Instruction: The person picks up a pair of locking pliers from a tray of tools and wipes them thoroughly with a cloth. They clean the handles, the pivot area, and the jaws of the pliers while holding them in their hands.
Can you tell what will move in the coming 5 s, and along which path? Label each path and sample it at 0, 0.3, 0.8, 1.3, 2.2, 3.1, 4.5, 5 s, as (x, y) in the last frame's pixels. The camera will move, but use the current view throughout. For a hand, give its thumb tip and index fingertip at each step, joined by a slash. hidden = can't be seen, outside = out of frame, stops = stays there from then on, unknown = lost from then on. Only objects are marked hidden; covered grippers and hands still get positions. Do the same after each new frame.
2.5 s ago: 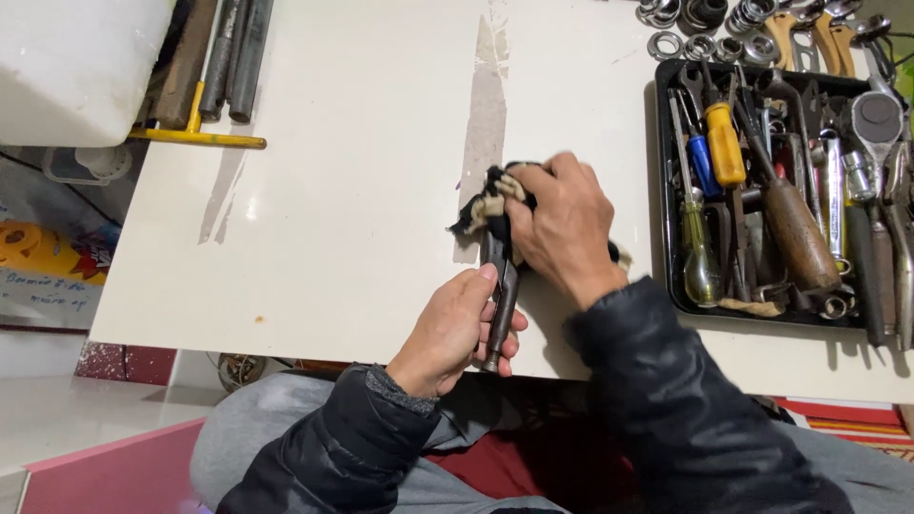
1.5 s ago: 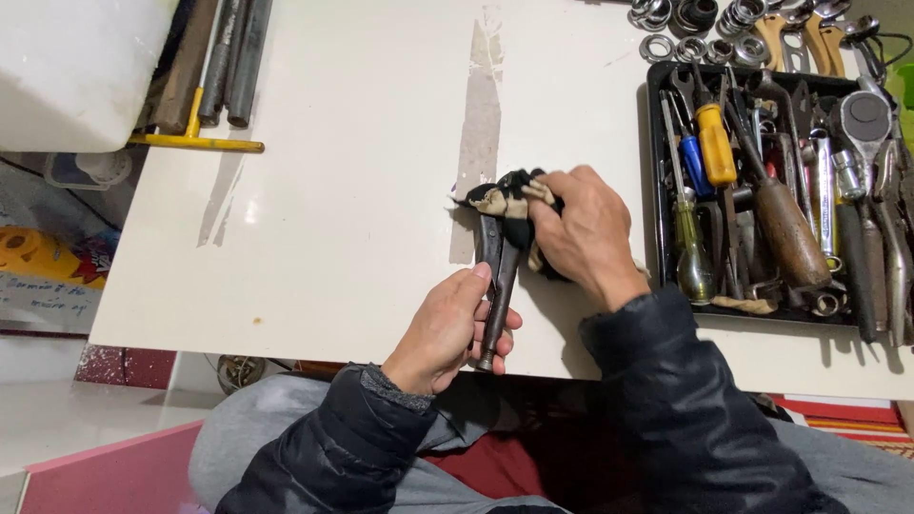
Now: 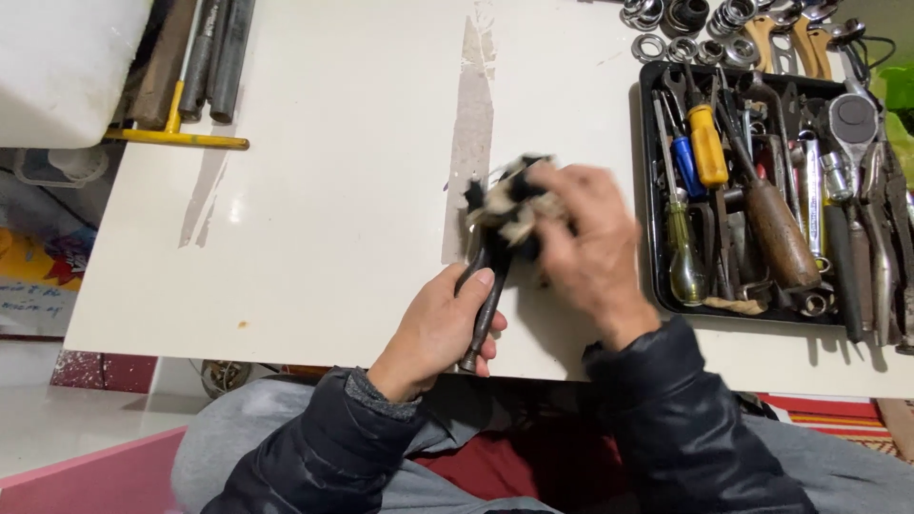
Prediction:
black and beige cloth: (514, 207) (486, 193) (493, 193) (491, 186) (492, 189) (494, 181) (505, 257) (527, 225)
right hand: (537, 216)/(525, 180) (500, 204)/(495, 172) (511, 174)/(509, 163) (508, 177)/(511, 164) (503, 193)/(505, 167) (519, 185)/(510, 166) (522, 271)/(526, 254) (527, 221)/(548, 209)

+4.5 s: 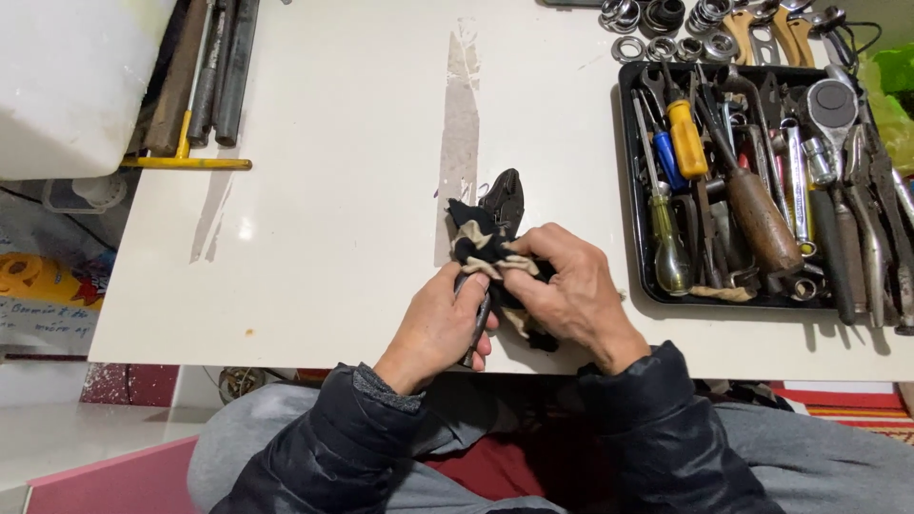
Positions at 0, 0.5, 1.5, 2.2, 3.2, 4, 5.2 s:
dark metal locking pliers: (487, 268) (488, 266) (484, 263) (479, 259) (479, 249) (475, 265) (478, 263)
black and beige cloth: (493, 257) (513, 225) (504, 252) (509, 209) (503, 187) (489, 230) (487, 212)
left hand: (484, 270)/(489, 294) (484, 269)/(490, 297) (470, 263)/(485, 288) (458, 255)/(475, 282) (457, 255)/(473, 281) (459, 258)/(480, 284) (462, 255)/(484, 286)
right hand: (509, 270)/(512, 253) (511, 221)/(533, 210) (511, 255)/(521, 233) (514, 210)/(522, 190) (515, 183)/(519, 163) (506, 242)/(505, 210) (505, 219)/(498, 193)

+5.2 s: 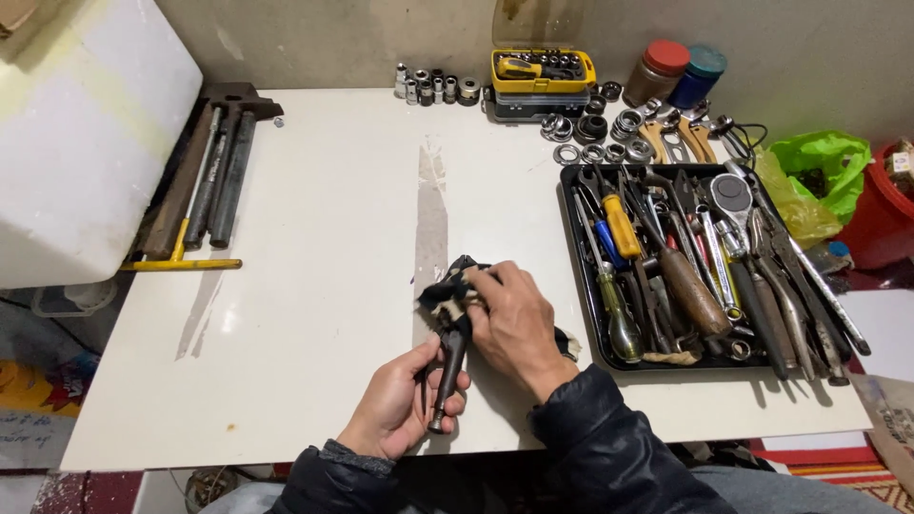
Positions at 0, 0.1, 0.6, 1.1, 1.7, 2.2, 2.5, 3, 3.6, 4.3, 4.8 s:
dark metal locking pliers: (451, 343) (452, 343) (452, 345) (445, 347) (451, 348) (448, 332) (465, 323) (478, 326) (464, 302) (476, 320) (479, 318)
black and beige cloth: (457, 296) (454, 297) (449, 311) (444, 313) (448, 320) (495, 350) (488, 374) (506, 374) (554, 337) (507, 396) (510, 398)
left hand: (436, 336)/(458, 365) (437, 336)/(458, 363) (431, 330)/(464, 379) (418, 319)/(467, 368) (412, 320)/(464, 359) (433, 330)/(460, 358) (448, 346)/(469, 371) (475, 372)/(477, 362) (438, 329)/(449, 352) (455, 347)/(467, 374) (457, 351)/(468, 374)
right hand: (473, 302)/(466, 278) (472, 302)/(466, 280) (470, 318)/(459, 297) (457, 320)/(453, 302) (465, 328)/(457, 311) (497, 338)/(494, 339) (459, 382)/(467, 342) (485, 389)/(498, 345) (542, 341)/(546, 308) (484, 396)/(487, 353) (483, 396)/(493, 368)

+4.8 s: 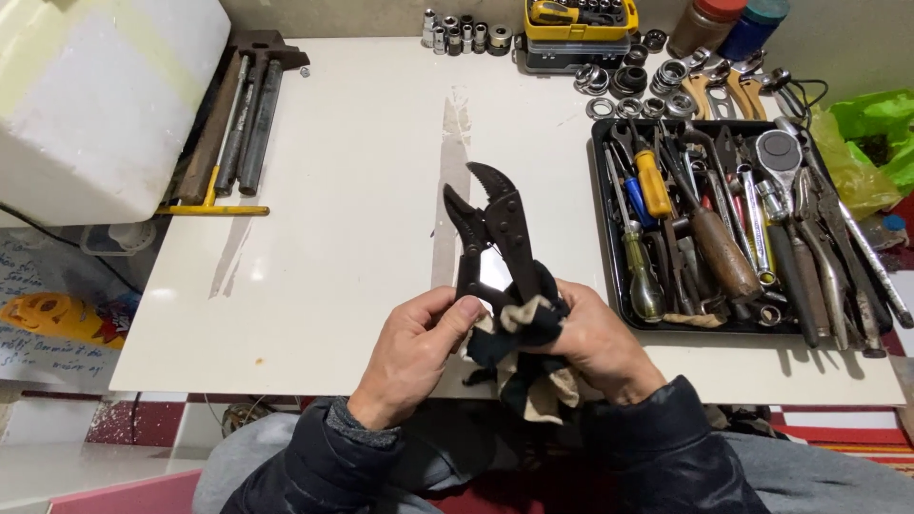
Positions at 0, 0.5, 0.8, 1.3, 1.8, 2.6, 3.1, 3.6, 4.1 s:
dark metal locking pliers: (497, 264) (452, 255) (450, 248) (463, 244) (486, 253) (495, 250) (486, 253) stops
black and beige cloth: (524, 343) (529, 288) (588, 245) (522, 281) (528, 306) (534, 320) (516, 311) (519, 317) (531, 322)
left hand: (474, 296)/(484, 319) (426, 281)/(441, 299) (423, 269)/(438, 289) (444, 267)/(452, 294) (466, 278)/(471, 306) (473, 281)/(471, 313) (472, 280)/(452, 319) (473, 281)/(462, 315) (474, 288)/(443, 328)
right hand: (498, 338)/(509, 314) (541, 276)/(558, 250) (607, 213)/(599, 244) (530, 291)/(514, 258) (509, 308)/(512, 281) (540, 325)/(535, 299) (494, 313)/(500, 260) (497, 313)/(503, 253) (526, 330)/(524, 282)

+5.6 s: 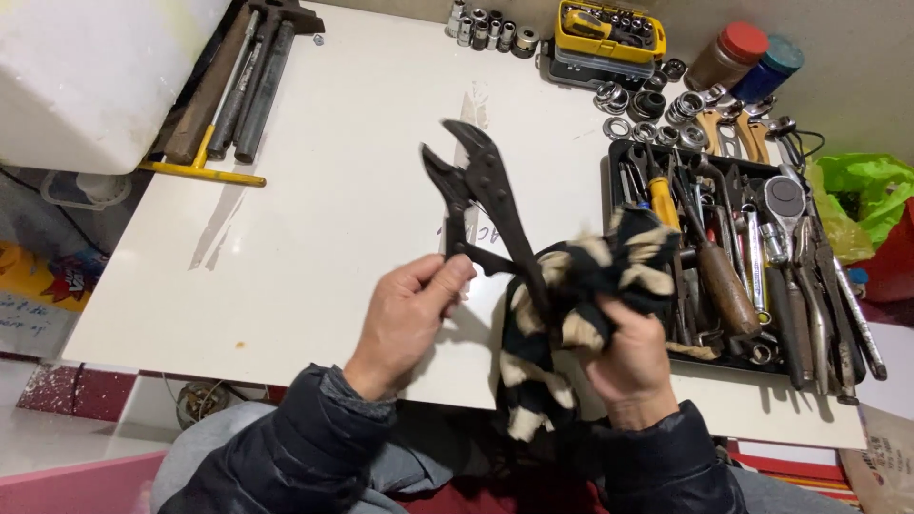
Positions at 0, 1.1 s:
black and beige cloth: (578, 307) (527, 335)
right hand: (592, 280)/(586, 253) (518, 325)/(524, 280)

